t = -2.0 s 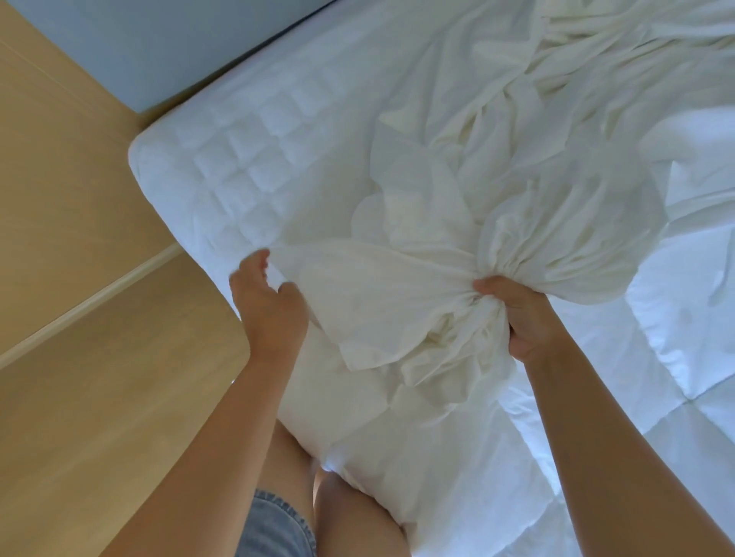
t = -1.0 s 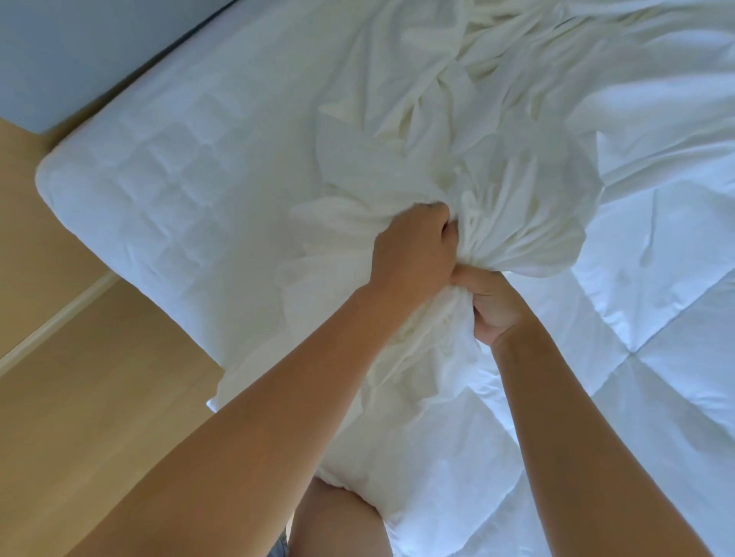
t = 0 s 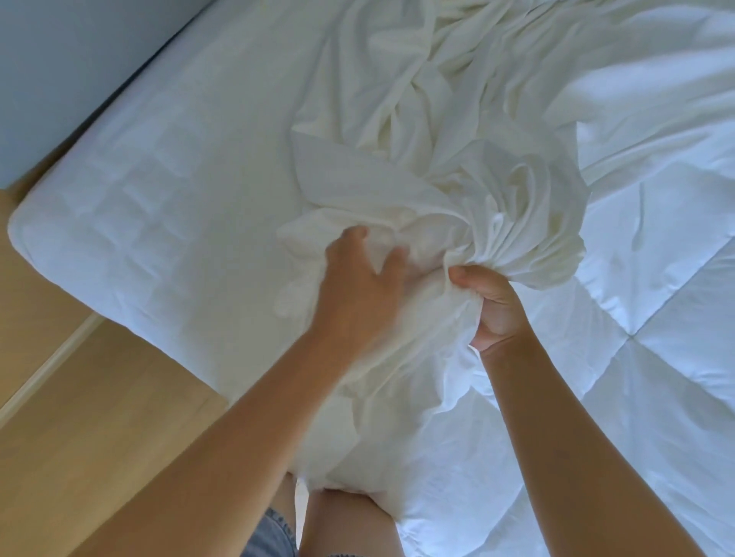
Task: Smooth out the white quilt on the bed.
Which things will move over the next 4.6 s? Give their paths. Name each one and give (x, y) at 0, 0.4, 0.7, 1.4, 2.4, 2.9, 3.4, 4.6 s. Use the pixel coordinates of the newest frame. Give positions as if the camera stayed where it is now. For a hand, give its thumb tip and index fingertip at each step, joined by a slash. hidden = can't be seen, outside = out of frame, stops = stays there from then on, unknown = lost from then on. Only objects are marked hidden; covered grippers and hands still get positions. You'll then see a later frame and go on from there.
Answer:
white duvet cover: (454, 207) (453, 213) (467, 203) (461, 190) (463, 204) (457, 212) (450, 217) (448, 222)
left hand: (411, 249)/(377, 228) (426, 229)/(395, 276) (472, 203)/(442, 229) (410, 211)/(411, 232) (404, 235)/(406, 256) (440, 291)/(407, 257) (411, 256)/(400, 287) (353, 269)/(337, 271)
right hand: (437, 281)/(420, 259) (427, 291)/(410, 274) (435, 284)/(415, 262) (437, 282)/(415, 266) (450, 299)/(422, 273) (455, 292)/(439, 273) (441, 303)/(417, 272) (451, 313)/(438, 302)

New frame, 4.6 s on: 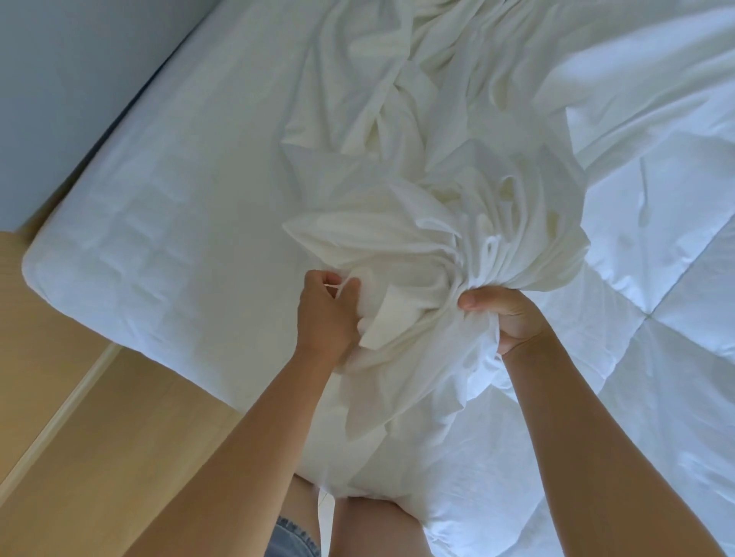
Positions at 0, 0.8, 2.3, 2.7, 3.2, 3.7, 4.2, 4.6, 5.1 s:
white duvet cover: (442, 218) (455, 178) (456, 212) (446, 201) (456, 185) outside (363, 147) (389, 153) (427, 97)
white quilt: (643, 322) (643, 322) (643, 322) (643, 322) (643, 322) (643, 322) (643, 322) (508, 424) (604, 316)
left hand: (353, 274)/(338, 278) (532, 247)/(507, 205) (463, 302)/(427, 240) (431, 278)/(353, 204) (477, 266)/(458, 244) outside (356, 274)/(354, 257) (352, 270)/(354, 254) (363, 203)/(361, 190)
right hand: (454, 309)/(440, 299) (428, 252)/(413, 242) (440, 282)/(420, 266) (413, 282)/(400, 273) (401, 260)/(415, 237) outside (328, 323)/(365, 324) (399, 329)/(394, 338) (445, 184)/(507, 176)

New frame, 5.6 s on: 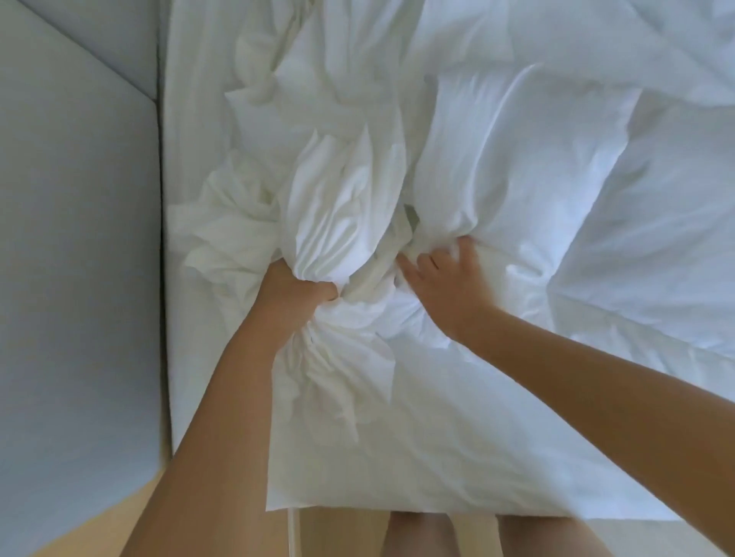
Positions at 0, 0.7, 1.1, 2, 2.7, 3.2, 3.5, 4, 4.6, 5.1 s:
white duvet cover: (322, 207) (250, 114) (286, 194) (272, 214) (299, 237) (300, 241) (309, 246) (318, 249) (321, 253) (354, 258)
white quilt: (597, 207) (554, 234) stops
left hand: (343, 289)/(330, 266) (222, 299)/(225, 270) (297, 301)/(288, 292) (287, 230)/(359, 262) (357, 304)/(346, 306) (331, 282)/(342, 292) (328, 293)/(329, 302) (335, 317)/(340, 333) (289, 308)/(272, 349) (329, 385)/(316, 405)
right hand: (436, 297)/(407, 250) (244, 191)/(235, 186) (275, 318)/(298, 282) (310, 313)/(312, 289) (347, 289)/(332, 287) (349, 295)/(334, 288) (354, 306)/(345, 295) (358, 311)/(364, 290) (387, 325)/(397, 289) (453, 348)/(447, 316)

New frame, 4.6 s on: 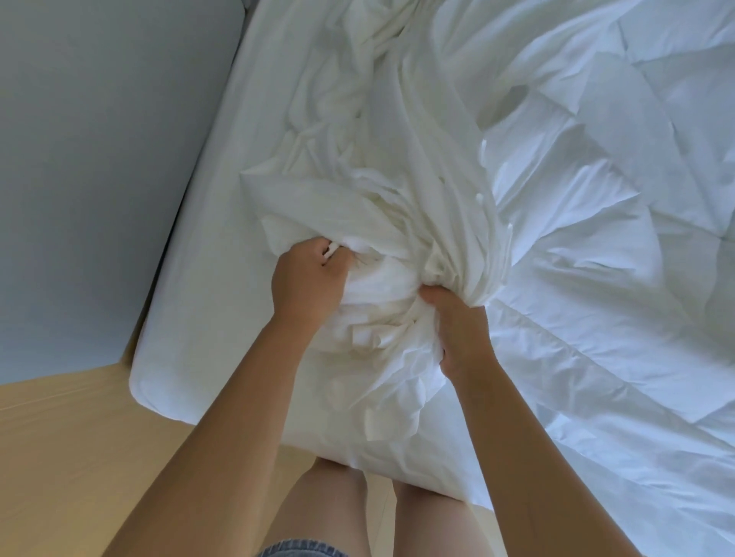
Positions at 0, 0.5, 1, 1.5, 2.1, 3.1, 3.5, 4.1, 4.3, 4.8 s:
white duvet cover: (390, 212) (414, 228) (400, 228) (416, 254) (417, 283) (276, 339) (317, 357) (395, 310) (479, 289) (567, 249)
left hand: (344, 247)/(324, 274) (346, 326)/(332, 338) (392, 315)/(396, 330) (342, 346)/(331, 352) (377, 346)/(353, 343) (200, 383)/(195, 400) (236, 395)/(214, 365) (472, 334)/(443, 323) (566, 342)/(589, 358) (630, 285)/(600, 283)
right hand: (417, 293)/(434, 267) (466, 329)/(468, 303) (388, 299)/(437, 279) (466, 291)/(483, 279) (435, 386)/(448, 361) (320, 448)/(333, 431) (367, 499)/(380, 468) (393, 485)/(397, 481) (637, 344)/(569, 321) (631, 367)/(609, 334)

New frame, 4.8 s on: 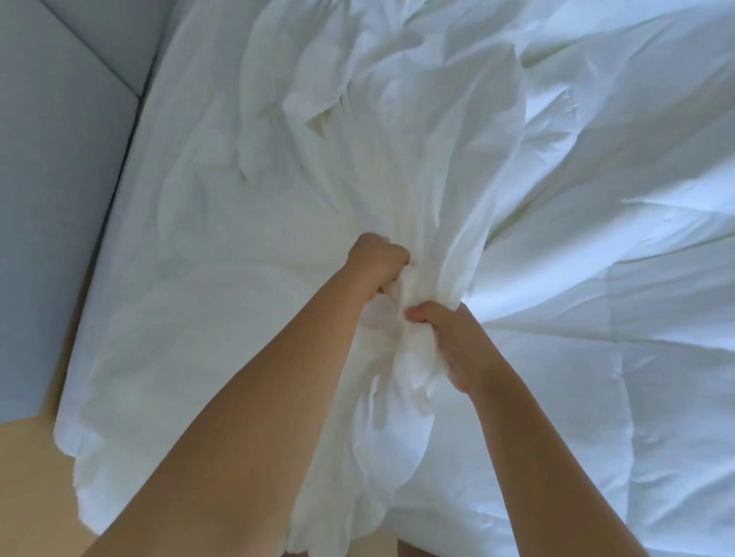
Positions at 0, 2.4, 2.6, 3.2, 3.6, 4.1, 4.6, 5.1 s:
white duvet cover: (345, 230) (398, 247) (364, 270) (259, 336) (222, 382) (167, 427) (277, 391) (268, 408)
left hand: (417, 251)/(403, 255) (386, 273)/(351, 257) (331, 309)/(309, 301) (155, 404)/(155, 406) (123, 497)/(136, 472) (84, 474)/(80, 471) (111, 454)/(154, 452) (135, 459)/(148, 461)
right hand: (403, 317)/(393, 294) (471, 267)/(463, 265) (443, 276)/(451, 278) (172, 378)/(200, 335) (149, 457)/(157, 404) (155, 472)/(175, 417) (335, 490)/(401, 504) (221, 545)/(238, 539)

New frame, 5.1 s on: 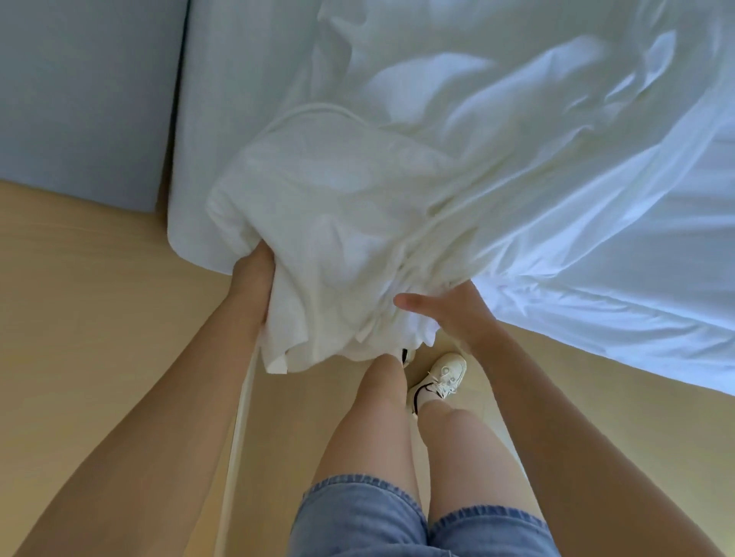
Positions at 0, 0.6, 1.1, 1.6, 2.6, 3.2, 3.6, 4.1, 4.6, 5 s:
white duvet cover: (431, 184) (390, 157) (392, 157) (413, 181) (507, 186) (578, 139) (683, 156) outside outside outside
left hand: (281, 235)/(283, 250) (308, 216)/(302, 226) (265, 208)/(261, 195) (303, 255)/(251, 252) (314, 199)/(295, 210) (554, 218)/(535, 193) (629, 222)/(561, 172) outside outside outside
right hand: (393, 302)/(411, 297) (314, 265)/(335, 262) (361, 256)/(381, 236) (406, 277)/(420, 258) (591, 282)/(613, 257) (659, 232)/(657, 211) outside outside outside outside

